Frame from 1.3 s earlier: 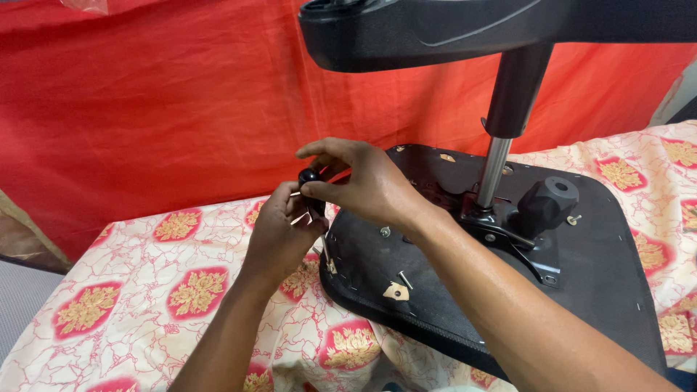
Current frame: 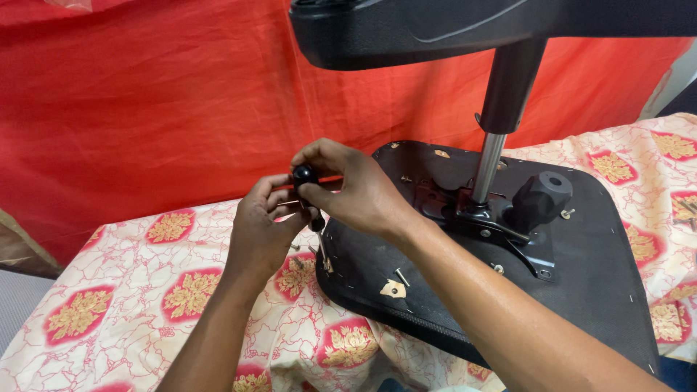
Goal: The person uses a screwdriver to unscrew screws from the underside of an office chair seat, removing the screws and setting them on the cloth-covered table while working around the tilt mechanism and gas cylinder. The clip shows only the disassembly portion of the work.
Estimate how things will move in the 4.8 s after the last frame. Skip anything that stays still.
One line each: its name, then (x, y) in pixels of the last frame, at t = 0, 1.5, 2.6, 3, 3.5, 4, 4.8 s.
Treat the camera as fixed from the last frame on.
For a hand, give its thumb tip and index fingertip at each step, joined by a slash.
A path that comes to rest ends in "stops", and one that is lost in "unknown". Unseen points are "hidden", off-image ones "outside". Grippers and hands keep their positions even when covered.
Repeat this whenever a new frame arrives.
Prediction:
left hand: (313, 209)/(301, 179) (315, 219)/(318, 200) (316, 212)/(318, 195) (315, 216)/(321, 199) (315, 210)/(312, 202) stops

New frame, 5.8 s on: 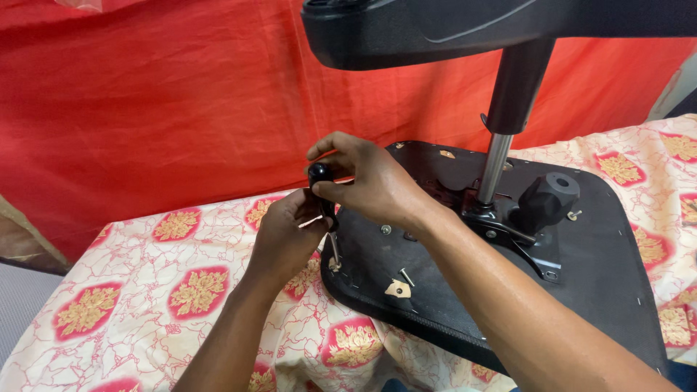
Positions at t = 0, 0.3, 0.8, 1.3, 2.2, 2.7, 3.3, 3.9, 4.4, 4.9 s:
black-handled screwdriver: (326, 203) (332, 209) (344, 210) (353, 207) (381, 177) (379, 185) (369, 193) (326, 216) (325, 221) (312, 212)
long silver screw: (337, 259) (337, 259) (337, 259) (350, 268) (359, 272) stops
left hand: (331, 221)/(333, 201) (332, 224)/(335, 210) (338, 255)/(336, 235) (344, 271)/(345, 265) (316, 268)/(316, 252) (320, 276)/(320, 264) (315, 272)/(318, 267) (328, 261)/(335, 246) (328, 258)/(340, 248) (317, 226)/(324, 214)
right hand: (318, 189)/(315, 160) (327, 199)/(314, 178) (336, 197)/(324, 172) (348, 188)/(335, 161) (379, 154)/(378, 129) (376, 161)/(374, 138) (369, 171)/(367, 147) (317, 198)/(315, 173) (305, 204)/(301, 183) (304, 201)/(302, 177)

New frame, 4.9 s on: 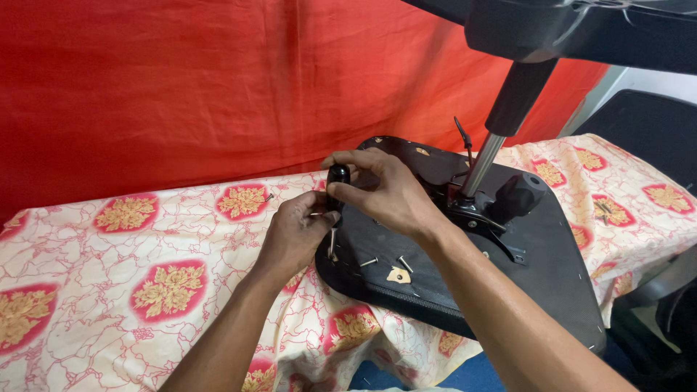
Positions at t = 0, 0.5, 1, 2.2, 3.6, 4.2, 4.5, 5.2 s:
black-handled screwdriver: (335, 205) (338, 206) (355, 208) (426, 199) (553, 216) (562, 209) (571, 211) (622, 211)
chair base with gas cylinder and tilt mechanism: (514, 105) (514, 105) (514, 105) (514, 105) (514, 105) (559, 103) (571, 102) (550, 98)
long silver screw: (369, 262) (369, 262) (369, 262) (369, 262) (369, 262) (383, 266) (389, 267) (433, 222)
left hand: (335, 219)/(339, 207) (349, 215)/(349, 201) (357, 223)/(354, 209) (358, 252)/(353, 230) (350, 245)/(346, 234) (381, 249)/(343, 240) (416, 265)/(360, 266) (441, 215)/(397, 208)
right hand: (339, 193)/(332, 170) (337, 196)/(338, 176) (357, 195)/(340, 181) (424, 191)/(430, 170) (594, 214)/(588, 213) (599, 203)/(592, 207) (609, 209)/(602, 216) (648, 215)/(613, 214)

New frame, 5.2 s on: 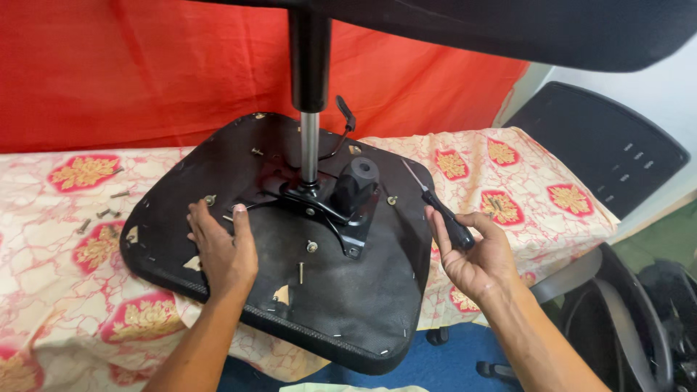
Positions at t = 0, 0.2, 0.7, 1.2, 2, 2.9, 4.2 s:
black-handled screwdriver: (440, 209) (418, 202) (401, 160) (382, 147) (395, 154) (326, 156) (360, 141)
black chair seat: (289, 231) (286, 239) (324, 246) (341, 243) (320, 243) (351, 233) (351, 233)
chair base with gas cylinder and tilt mechanism: (310, 76) (296, 80) (313, 80) (321, 81) (270, 113) (351, 69) (339, 69)
long silver screw: (229, 219) (229, 241) (246, 240) stops
left hand: (241, 211)/(201, 202) (246, 230)/(202, 215) (255, 246)/(220, 241) (291, 278)/(201, 305) (320, 161)/(244, 144) (332, 94)/(299, 87) (287, 221)/(243, 233)
right hand: (459, 215)/(436, 212) (418, 209)/(412, 206) (390, 172)/(385, 172) (386, 164)/(384, 163) (391, 168)/(389, 170) (329, 170)/(336, 173) (355, 157)/(352, 161)

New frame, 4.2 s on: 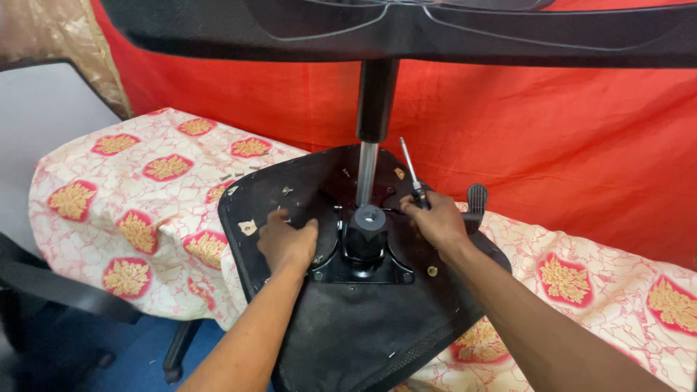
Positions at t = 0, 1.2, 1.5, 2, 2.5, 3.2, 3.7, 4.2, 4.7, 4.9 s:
black-handled screwdriver: (419, 193) (493, 251) (499, 263) (495, 302) (516, 281) (477, 219) (472, 219) (478, 230) (487, 259) (490, 273)
black chair seat: (362, 267) (355, 268) (350, 266) (340, 254) (351, 254) (365, 257) (369, 262) (361, 261) (349, 254) (349, 249)
chair base with gas cylinder and tilt mechanism: (375, 109) (379, 117) (392, 120) (396, 122) (394, 123) (373, 115) (370, 118) (380, 119) (402, 122) (414, 120)
left hand: (314, 223)/(282, 215) (267, 244)/(253, 260) (259, 226)/(240, 240) (265, 201)/(254, 211) (268, 215)/(253, 216) (254, 267)/(217, 283) (234, 275)/(201, 308) (225, 259)/(192, 289) (230, 222)/(206, 239) (243, 201)/(217, 216)
right hand: (405, 203)/(404, 207) (478, 251)/(476, 259) (480, 265)/(480, 274) (475, 301)/(476, 314) (496, 284)/(492, 285) (460, 212)/(455, 215) (448, 208)/(449, 217) (456, 220)/(456, 227) (466, 244)/(464, 256) (469, 255)/(468, 263)

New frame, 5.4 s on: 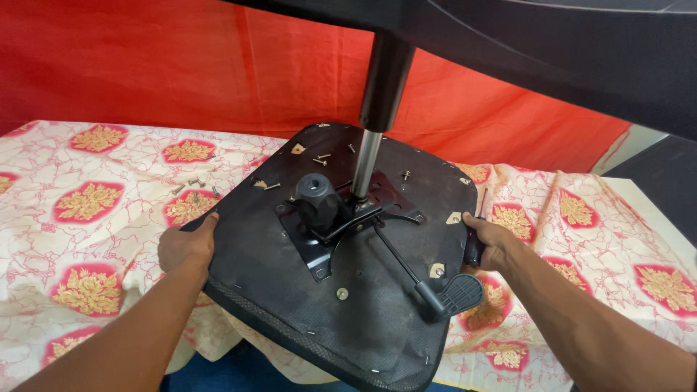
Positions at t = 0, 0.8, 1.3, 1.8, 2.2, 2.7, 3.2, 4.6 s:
black-handled screwdriver: (476, 231) (473, 170) (449, 159) (467, 166) (470, 173) (500, 203) (503, 207) (489, 264)
black chair seat: (343, 240) (356, 243) (365, 244) (370, 239) (361, 240) (363, 245) (364, 248) (400, 246)
chair base with gas cylinder and tilt mechanism: (382, 96) (367, 97) (346, 165) (348, 99) (344, 98) (367, 101) (371, 102) (380, 107)
left hand: (216, 217)/(186, 235) (281, 262)/(200, 286) (296, 265)/(227, 313) (278, 251)/(247, 291) (263, 251)/(236, 288) (258, 234)/(228, 261) (266, 230)/(214, 236) (373, 300)/(374, 309)
right hand: (462, 214)/(457, 225) (460, 170)/(462, 174) (434, 159)/(435, 175) (443, 165)/(445, 178) (453, 172)/(453, 180) (483, 197)/(477, 206) (487, 203)/(485, 202) (474, 272)/(468, 279)

